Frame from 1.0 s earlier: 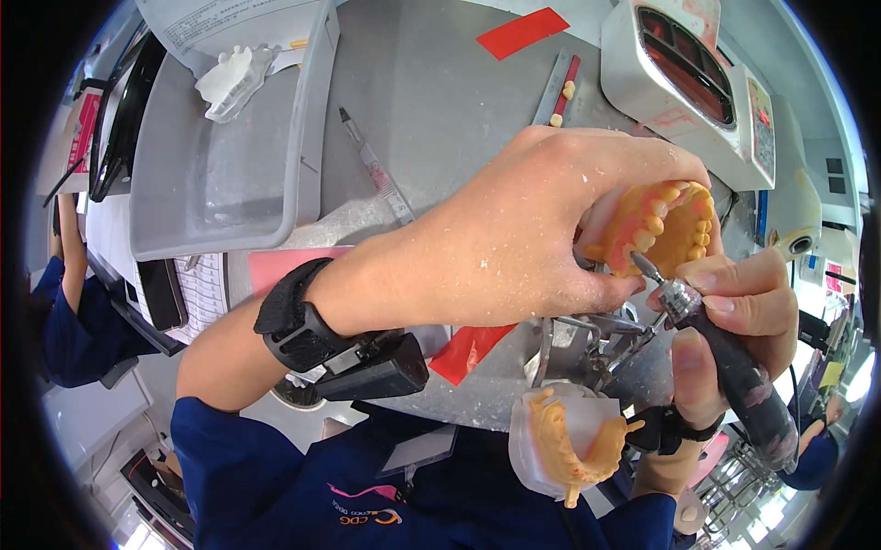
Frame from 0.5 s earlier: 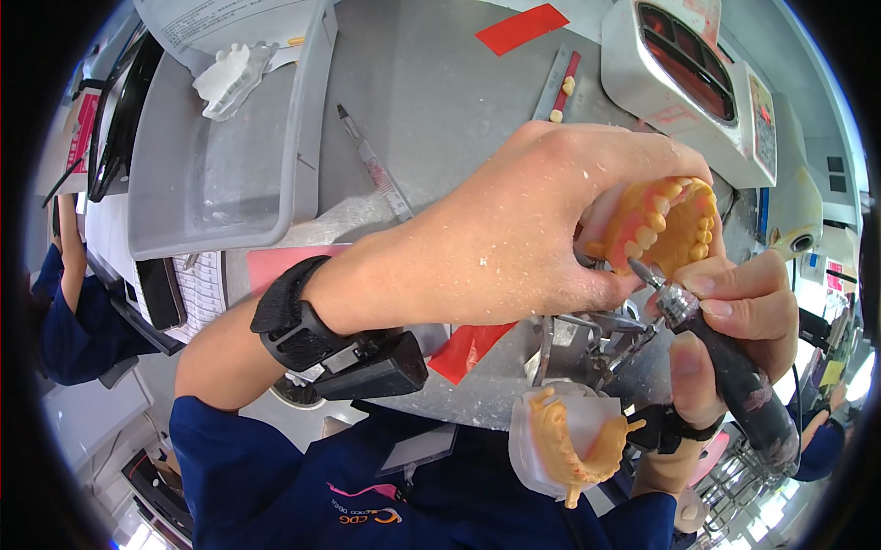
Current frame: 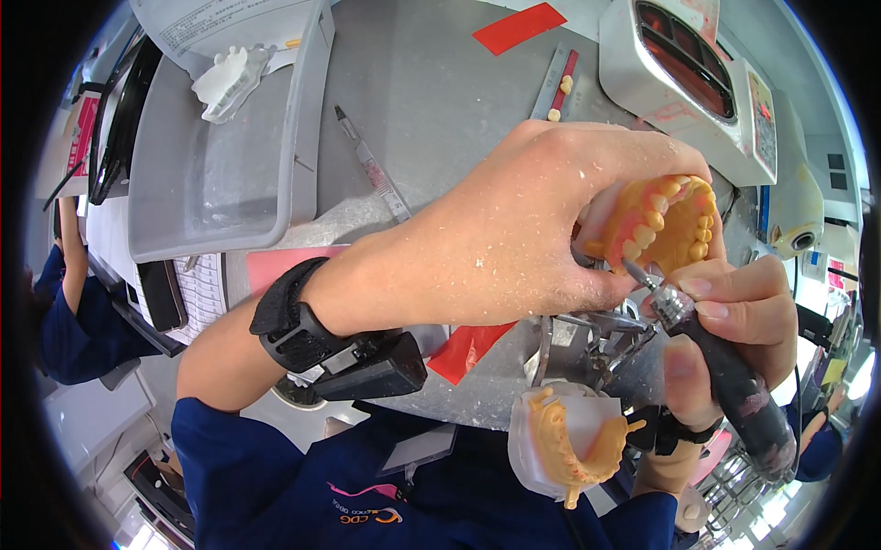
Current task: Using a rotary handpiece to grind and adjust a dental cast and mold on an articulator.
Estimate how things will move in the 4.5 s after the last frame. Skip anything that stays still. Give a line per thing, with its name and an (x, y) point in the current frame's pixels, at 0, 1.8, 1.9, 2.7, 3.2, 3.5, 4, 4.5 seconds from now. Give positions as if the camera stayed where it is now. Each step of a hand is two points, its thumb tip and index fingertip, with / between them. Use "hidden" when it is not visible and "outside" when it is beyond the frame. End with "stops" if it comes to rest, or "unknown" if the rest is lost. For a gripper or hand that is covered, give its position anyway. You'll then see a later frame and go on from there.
black rotary handpiece: (727, 374) (755, 356) (759, 367) stops
yellow upper dental cast: (657, 224) (661, 238) (661, 238) (661, 238) (661, 238) (661, 238) (671, 249) (668, 259)
metal articulator: (592, 344) (592, 344) (592, 344) (592, 344) (592, 344) (608, 335) (614, 328) (616, 331)
white plaster dental cast: (227, 81) (180, 81) (224, 84) (641, 454) (610, 439) (611, 460) (629, 454) (640, 462)
left hand: (622, 272)/(686, 183) (234, 72)/(224, 33) (257, 100)/(237, 53) (555, 494)/(678, 401) (528, 430)/(606, 400) (545, 457)/(633, 418) (525, 454)/(624, 432) (529, 464)/(624, 445)
right hand: (661, 359)/(705, 313) (733, 344)/(742, 344) (750, 341)/(760, 342) (643, 450)/(655, 361) (621, 479)/(668, 339) (525, 472)/(651, 373) (514, 482)/(635, 396) (516, 494)/(636, 391)

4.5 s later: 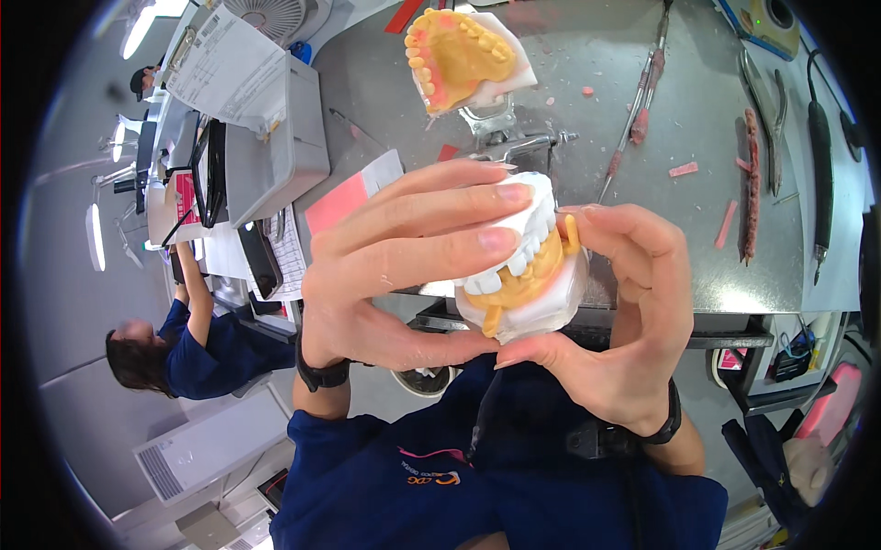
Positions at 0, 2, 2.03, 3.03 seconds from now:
yellow upper dental cast: (465, 59) (493, 87) (493, 102) (505, 247)
yellow lower dental cast: (524, 285) (510, 275) (510, 275) (535, 339)
metal articulator: (507, 143) (515, 163) (515, 170) (611, 171)
white plaster dental cast: (515, 234) (238, 181) (231, 171) (234, 197)
left hand: (502, 323)/(521, 233) (216, 184)/(226, 164) (211, 176)/(220, 157) (538, 344)/(469, 184)
right hand: (497, 366)/(596, 211) (508, 44)/(487, 48) (512, 68)/(486, 55) (546, 377)/(612, 244)

